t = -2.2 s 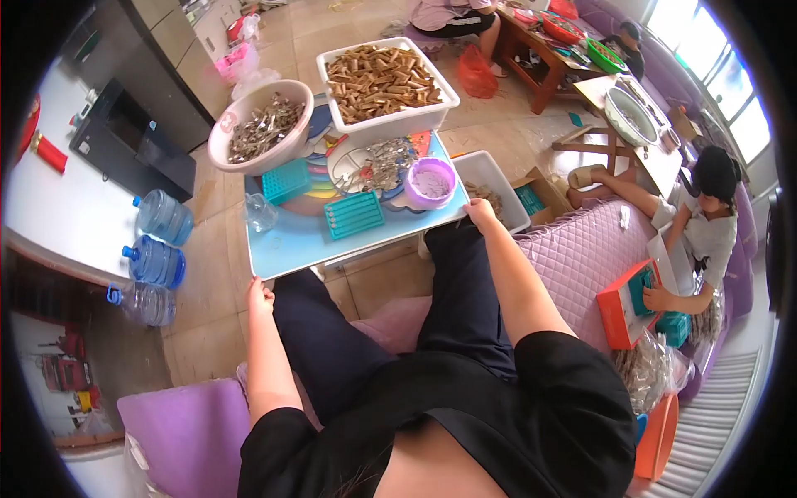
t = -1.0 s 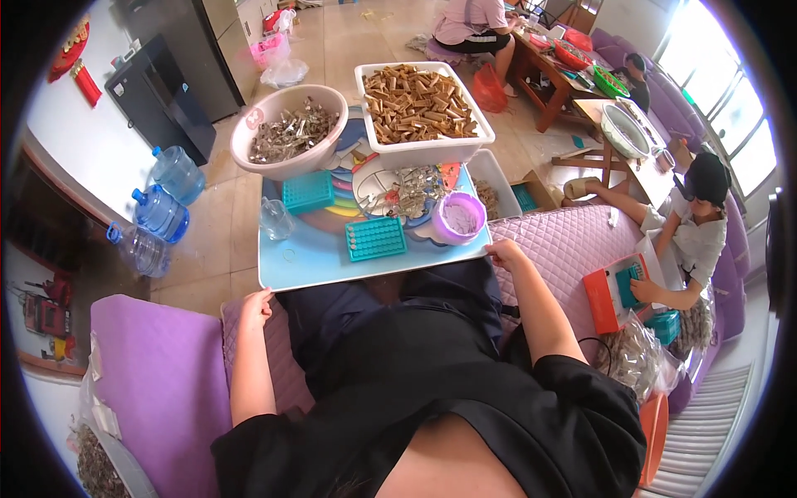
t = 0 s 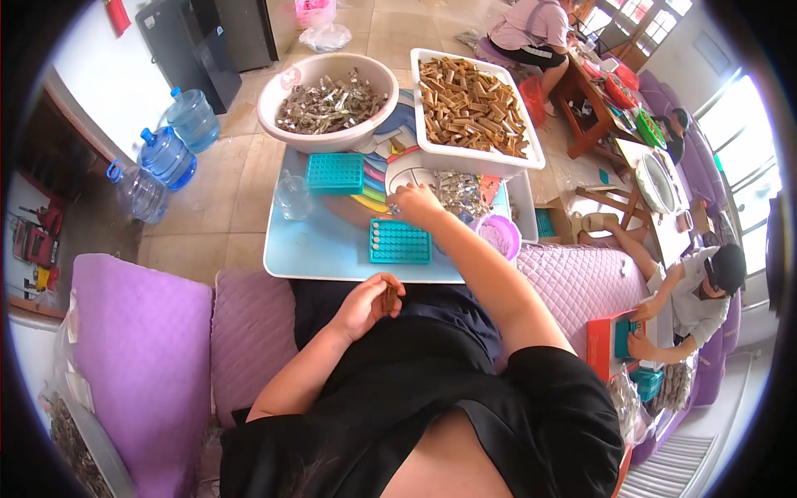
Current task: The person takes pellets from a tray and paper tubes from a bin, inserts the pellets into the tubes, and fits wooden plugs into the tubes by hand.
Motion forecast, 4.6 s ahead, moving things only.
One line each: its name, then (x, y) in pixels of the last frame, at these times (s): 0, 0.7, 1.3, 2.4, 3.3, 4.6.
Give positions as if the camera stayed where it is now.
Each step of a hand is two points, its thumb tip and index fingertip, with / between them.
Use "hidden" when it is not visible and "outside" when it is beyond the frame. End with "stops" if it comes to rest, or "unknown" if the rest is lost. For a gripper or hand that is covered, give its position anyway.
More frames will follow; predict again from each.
brown tube shell: (390, 298) (392, 270) (393, 275) (389, 292) (399, 278) (400, 273)
metal insert with keychain: hidden (423, 236) hidden (414, 282) (418, 283) (405, 278)
left hand: (383, 281)/(396, 284) (400, 241)/(415, 241) (396, 256)/(401, 259) (401, 278)/(408, 275) (396, 270)/(410, 260) (391, 266)/(395, 253)
right hand: (396, 212)/(393, 206) (433, 241)/(431, 232) (437, 305)/(435, 307) (421, 291)/(422, 275) (425, 282)/(428, 277) (412, 289)/(413, 259)

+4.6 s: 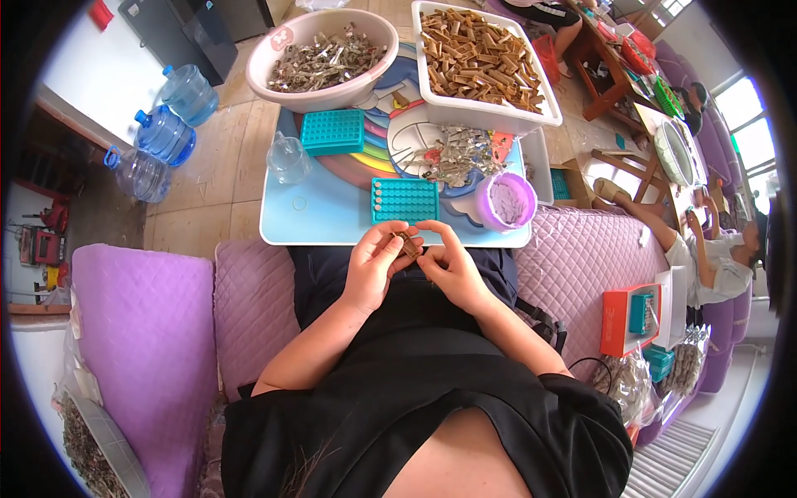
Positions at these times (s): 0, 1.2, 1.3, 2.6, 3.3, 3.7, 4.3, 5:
brown tube shell: (408, 244) (363, 247) (364, 246) (368, 254) (369, 248) (377, 251) (382, 242) (382, 239)
metal insert with keychain: (413, 250) (379, 266) (381, 266) hidden (388, 268) (390, 271) (387, 265) hidden
left hand: (398, 238)/(403, 222) (354, 237)/(358, 229) (354, 237)/(359, 230) (364, 237)/(372, 229) (363, 239)/(373, 231) (365, 242)/(374, 234) (375, 236)/(381, 226) (388, 242)/(388, 226)
right hand: (421, 262)/(422, 229) (376, 213)/(373, 209) (377, 213)/(374, 208) (381, 242)/(376, 235) (388, 230)/(387, 221) (384, 198)/(377, 192) (390, 234)/(389, 226) (396, 237)/(394, 230)

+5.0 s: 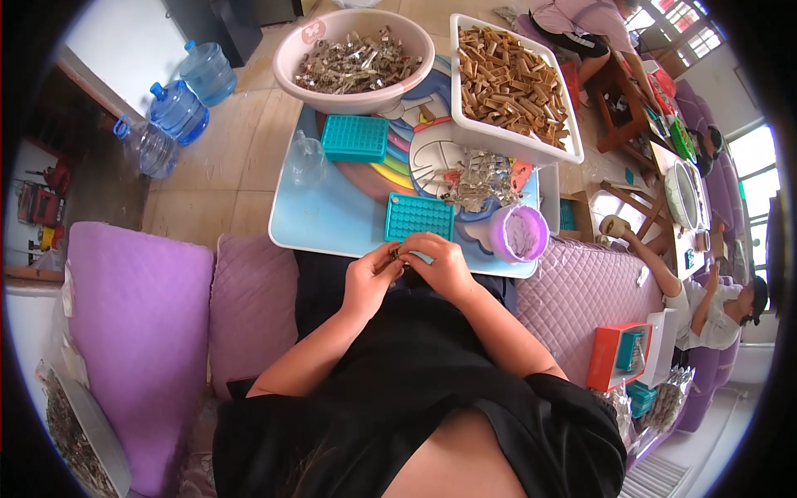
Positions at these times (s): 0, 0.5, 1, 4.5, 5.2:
brown tube shell: (394, 256) (395, 260) (407, 250) (411, 254) (406, 243)
left hand: (399, 260)/(400, 243) (403, 263)/(403, 246) (407, 258)/(409, 231) (290, 469)/(272, 473) (401, 242)/(413, 238)
right hand: (408, 257)/(407, 249) (404, 257)/(394, 240) (418, 247)/(403, 228) (418, 250)/(404, 242) (434, 238)/(436, 238)

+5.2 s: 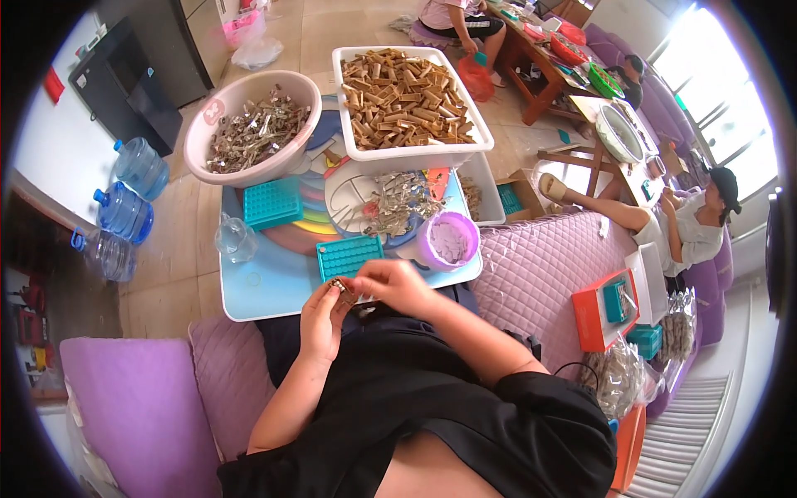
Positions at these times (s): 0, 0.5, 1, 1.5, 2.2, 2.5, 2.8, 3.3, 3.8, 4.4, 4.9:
brown tube shell: (340, 288) (341, 293) (347, 278) (349, 279) (350, 287) (352, 293) (353, 296) (358, 301) (348, 306) (363, 319) (367, 296)
metal insert with keychain: (362, 310) (358, 319) (364, 306) (363, 299) hidden hidden hidden hidden (388, 330) (393, 345) (390, 327)
brown tube shell cover: hidden hidden (409, 108) (364, 265) (352, 281) (354, 290) (355, 293) (361, 296) (349, 301) (365, 315) (369, 294)
left hand: (334, 289)/(345, 281) (332, 289)/(334, 273) (329, 277)/(339, 257) (332, 279)/(342, 260) (359, 296)/(353, 270) (358, 299)/(356, 277) (366, 302)/(363, 280) (367, 303)/(362, 286) (350, 309)/(344, 286) (375, 327)/(373, 306) (373, 306)/(370, 290)
right hand: (362, 276)/(366, 275) (405, 130)/(398, 122) (402, 118)/(399, 111) (368, 276)/(368, 262) (363, 295)/(366, 279) (358, 311)/(354, 289) (363, 313)/(360, 287) (359, 309)/(350, 280) (368, 319)/(360, 295) (366, 328)/(354, 291) (373, 304)/(356, 286)

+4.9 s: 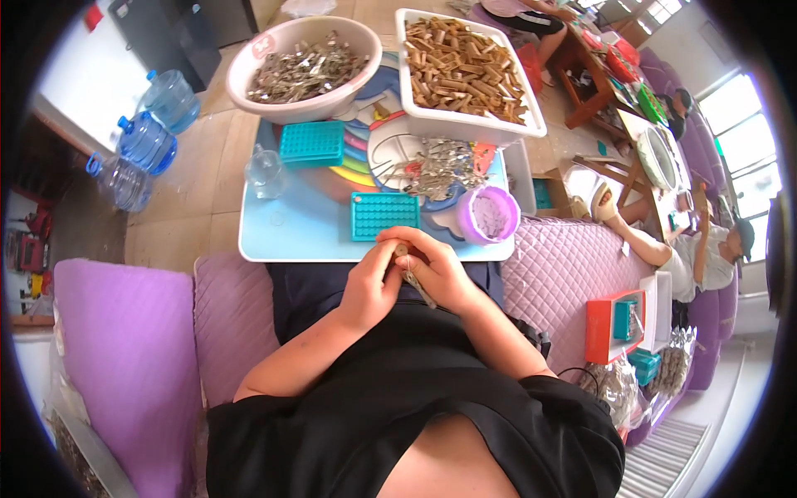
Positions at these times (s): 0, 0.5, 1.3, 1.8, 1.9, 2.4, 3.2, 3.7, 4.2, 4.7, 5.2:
brown tube shell: (400, 251) (394, 283) (391, 258) (392, 260) (392, 259) (399, 258) (399, 296) (554, 199) hidden hidden hidden
metal insert with keychain: (418, 288) (401, 296) (373, 307) (377, 311) (378, 311) (382, 315) (371, 326) hidden hidden hidden hidden
brown tube shell cover: (402, 249) (397, 281) (394, 255) (394, 256) (395, 256) (402, 254) (403, 293) (554, 199) hidden hidden hidden
small white plug: hidden hidden (405, 255) (403, 257) (403, 257) (414, 255) (415, 289) hidden hidden hidden hidden
left hand: (404, 263)/(405, 245) (415, 290)/(412, 281) (392, 262)/(409, 240) (397, 267)/(402, 241) (398, 268)/(403, 242) (399, 267)/(418, 243) (394, 283)/(425, 277) (393, 271)/(416, 268) (391, 267)/(409, 266) (391, 280)/(394, 280) (365, 261)/(373, 259)
right hand: (405, 261)/(391, 239) (489, 212)/(489, 208) (417, 255)/(414, 242) (411, 259)/(406, 246) (410, 258)/(406, 244) (423, 259)/(425, 253) (426, 292)/(417, 273) (561, 204)/(555, 202) (542, 181)/(546, 175) (483, 67)/(481, 60) (459, 79)/(456, 71)

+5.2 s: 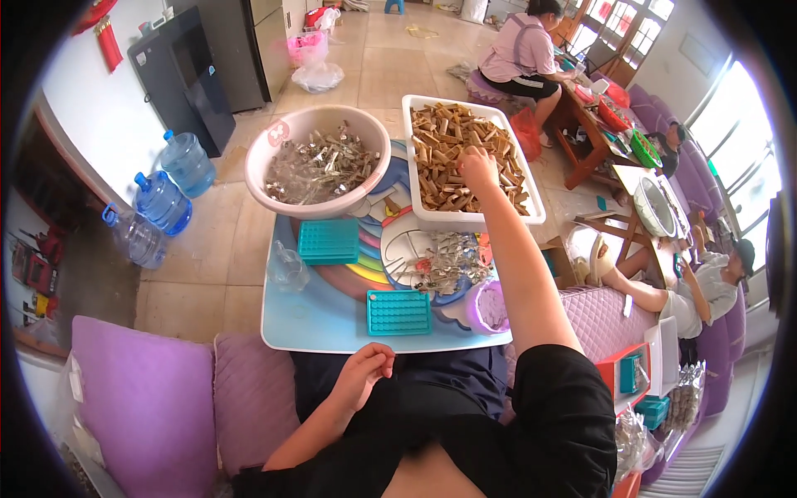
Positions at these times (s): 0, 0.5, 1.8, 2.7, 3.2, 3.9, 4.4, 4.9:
brown tube shell: hidden (467, 167) (363, 349) (369, 354) (372, 356) (400, 353) hidden hidden
metal insert with keychain: hidden hidden hidden hidden (398, 267) (426, 334) (434, 356) (426, 376)
left hand: (382, 358)/(389, 356) (362, 341)/(371, 338) (360, 333)/(365, 326) unknown
right hand: (463, 170)/(460, 161) (466, 169)/(470, 164) (450, 241)/(455, 240) (458, 246)/(455, 234) (404, 281)/(407, 275) (430, 343)/(429, 337) (435, 365)/(435, 361) (432, 382)/(427, 379)

